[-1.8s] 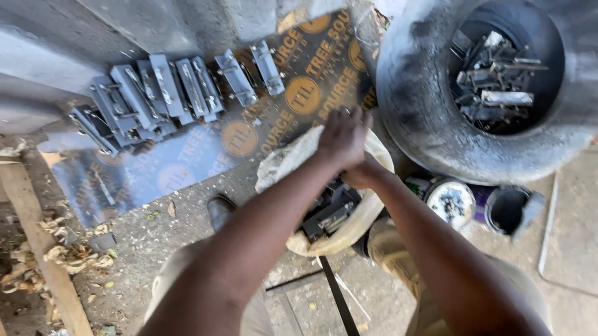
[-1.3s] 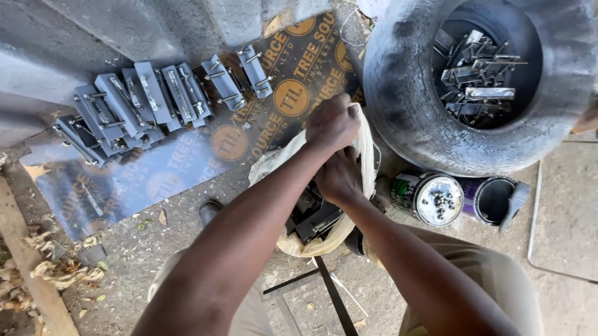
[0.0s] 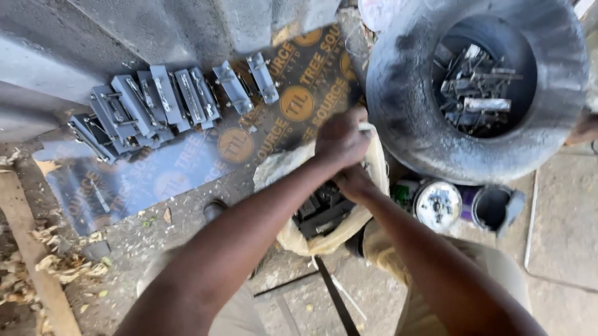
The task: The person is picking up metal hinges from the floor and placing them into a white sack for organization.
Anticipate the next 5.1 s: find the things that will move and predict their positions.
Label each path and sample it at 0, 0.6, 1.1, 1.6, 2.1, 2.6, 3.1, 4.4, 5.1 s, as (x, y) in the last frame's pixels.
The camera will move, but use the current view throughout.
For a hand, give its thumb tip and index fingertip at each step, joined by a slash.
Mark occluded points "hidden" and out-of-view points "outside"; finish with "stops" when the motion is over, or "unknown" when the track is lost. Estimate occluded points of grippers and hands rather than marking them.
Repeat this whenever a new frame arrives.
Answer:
white woven sack: (322, 191) (323, 195) (324, 190) (327, 191) (323, 191) (327, 190) (332, 187) (328, 195) (345, 193)
left hand: (366, 132)/(360, 135) (360, 126)/(357, 129) (364, 121)/(362, 123) (360, 125)/(359, 128) (365, 128)/(364, 131) (372, 128)/(373, 131) (380, 123)/(378, 126) (381, 139)/(381, 124) (394, 148)/(399, 130)
right hand: (329, 168)/(328, 152) (339, 164)/(345, 155) (332, 173)/(344, 148) (344, 157)/(343, 152) (364, 162)/(362, 141) (347, 168)/(346, 155) (339, 165)/(350, 158) (367, 173)/(374, 160) (369, 162)/(375, 160)

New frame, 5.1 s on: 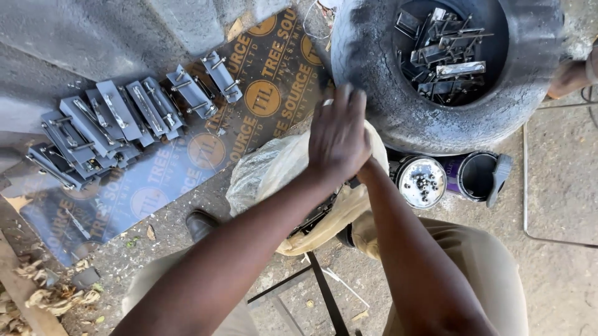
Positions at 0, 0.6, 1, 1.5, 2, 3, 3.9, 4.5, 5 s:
grey metal hinge: hidden hidden (320, 176) (314, 166) (307, 169) (318, 160) (318, 158) (317, 157) (309, 156)
left hand: (357, 133)/(358, 113) (324, 176)/(328, 164) (306, 152)/(304, 160) (312, 118)/(308, 141) (287, 120)/(286, 128) (304, 148)/(335, 108) (299, 127)/(300, 118) (303, 125)/(306, 126) (301, 125)/(303, 114)
right hand: (343, 150)/(351, 146) (345, 145)/(350, 140) (336, 142)/(340, 136) (326, 146)/(334, 136) (301, 182)/(315, 158) (325, 180)/(324, 142) (302, 155)/(304, 146) (326, 147)/(334, 137) (306, 163)/(307, 147)

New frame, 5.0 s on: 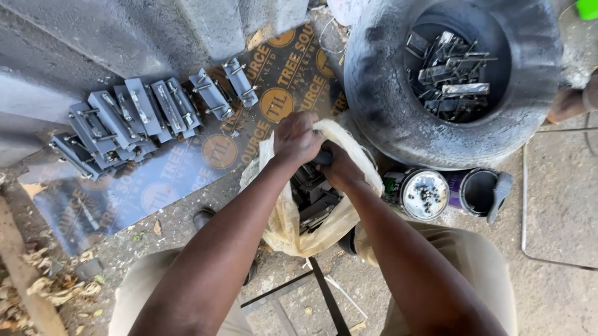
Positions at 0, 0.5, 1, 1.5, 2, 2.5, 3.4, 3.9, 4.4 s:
white woven sack: (310, 189) (315, 186) (319, 193) (325, 181) (332, 178) (343, 178) (328, 175) (331, 183) (328, 237)
left hand: (316, 127)/(317, 117) (314, 130)/(311, 114) (304, 140)/(307, 131) (294, 102)/(293, 99) (350, 176)/(354, 156) (357, 178)/(349, 163) (324, 155)/(310, 132) (363, 245)/(350, 226) (340, 296)/(326, 304)
right hand: (317, 163)/(320, 149) (317, 174)/(332, 146) (346, 218)/(353, 199) (370, 163)/(369, 154) (378, 179)/(377, 160) (386, 159)/(402, 155) (355, 175)/(360, 168) (361, 178)/(371, 156) (363, 198)/(351, 170)

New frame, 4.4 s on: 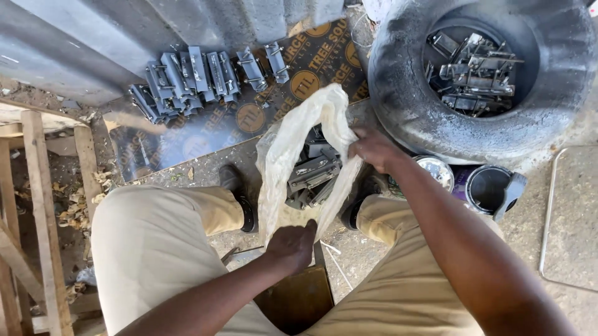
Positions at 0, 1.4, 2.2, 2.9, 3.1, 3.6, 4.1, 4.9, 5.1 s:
white woven sack: (308, 168) (304, 172) (302, 154) (313, 163) (313, 166) (318, 169) (317, 175) (307, 179) (311, 183)
grey metal hinge: (252, 70) (247, 71) (259, 59) (330, 197) (326, 198) (321, 195) (316, 194) hidden hidden
left hand: (315, 231)/(305, 241) (259, 74)/(239, 73) (272, 67)/(272, 59) (327, 215)/(316, 214) (315, 207)/(309, 210) (312, 213)/(305, 197) (300, 196)/(300, 202) (326, 202)/(332, 195) (325, 210)/(331, 192)
right hand: (351, 154)/(347, 133) (350, 163)/(345, 145) (336, 102)/(347, 104) (335, 107)/(355, 108) (341, 116)/(358, 111) (360, 151)/(377, 135) (348, 208)/(357, 203) (342, 238)/(336, 225) (344, 240)/(332, 229)

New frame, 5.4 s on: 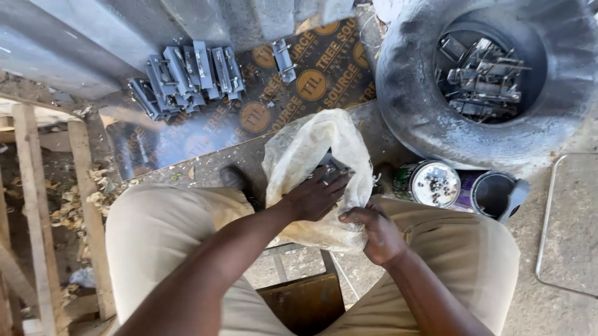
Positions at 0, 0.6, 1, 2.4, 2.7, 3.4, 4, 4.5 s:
white woven sack: (318, 177) (291, 160) (294, 166) (299, 164) (302, 164) (319, 175) (307, 173) (311, 162)
left hand: (335, 203)/(343, 185) (192, 89)/(198, 82) (195, 99)/(190, 104) (237, 112)/(228, 113) (307, 160)/(302, 153) (321, 240)/(322, 229) (297, 164)/(260, 135) (260, 135)/(262, 135)
right hand: (357, 233)/(340, 216) (358, 199)/(355, 179) (368, 178)/(396, 178) (337, 194)/(342, 190) (343, 179)/(375, 168) (403, 171)/(415, 174) (354, 149)/(351, 144) (333, 162)/(337, 138)

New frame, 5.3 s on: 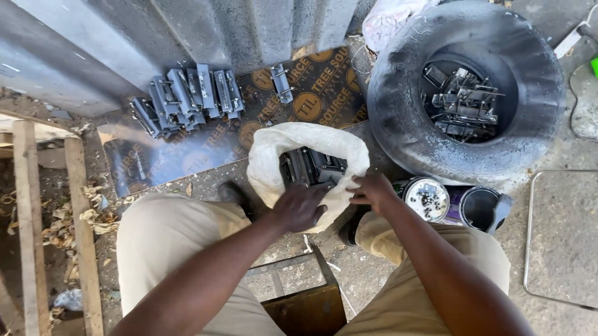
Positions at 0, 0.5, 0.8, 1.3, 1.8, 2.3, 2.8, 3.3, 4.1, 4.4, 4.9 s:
white woven sack: (308, 173) (314, 186) (311, 185) (319, 182) (316, 177) stops
grey metal hinge: (234, 91) (234, 91) (234, 91) (234, 91) (234, 91) (230, 92) (251, 91) (253, 54) (290, 70) (305, 106) (321, 174)
grey metal hinge: (222, 92) (222, 92) (222, 92) (222, 92) (222, 92) (220, 95) (239, 100) (220, 54) (220, 58) (248, 75) (308, 137)
left hand: (325, 208)/(325, 194) (316, 247)/(312, 245) (329, 215)/(322, 218) (278, 156)/(280, 147) (289, 114)/(277, 111) (249, 81)/(251, 82) (251, 81)/(256, 84) (228, 64)/(226, 76) (221, 69)/(231, 70) (264, 77)/(267, 85) (303, 157)/(304, 154)
right hand: (352, 175)/(364, 174) (371, 184)/(376, 189) (341, 166)/(348, 145) (359, 146)/(361, 145) (335, 87)/(332, 82) (222, 101)/(246, 86) (256, 94)/(257, 96) (267, 57)/(258, 57) (311, 65)/(301, 63) (309, 113)/(316, 103) (298, 186)/(320, 162)

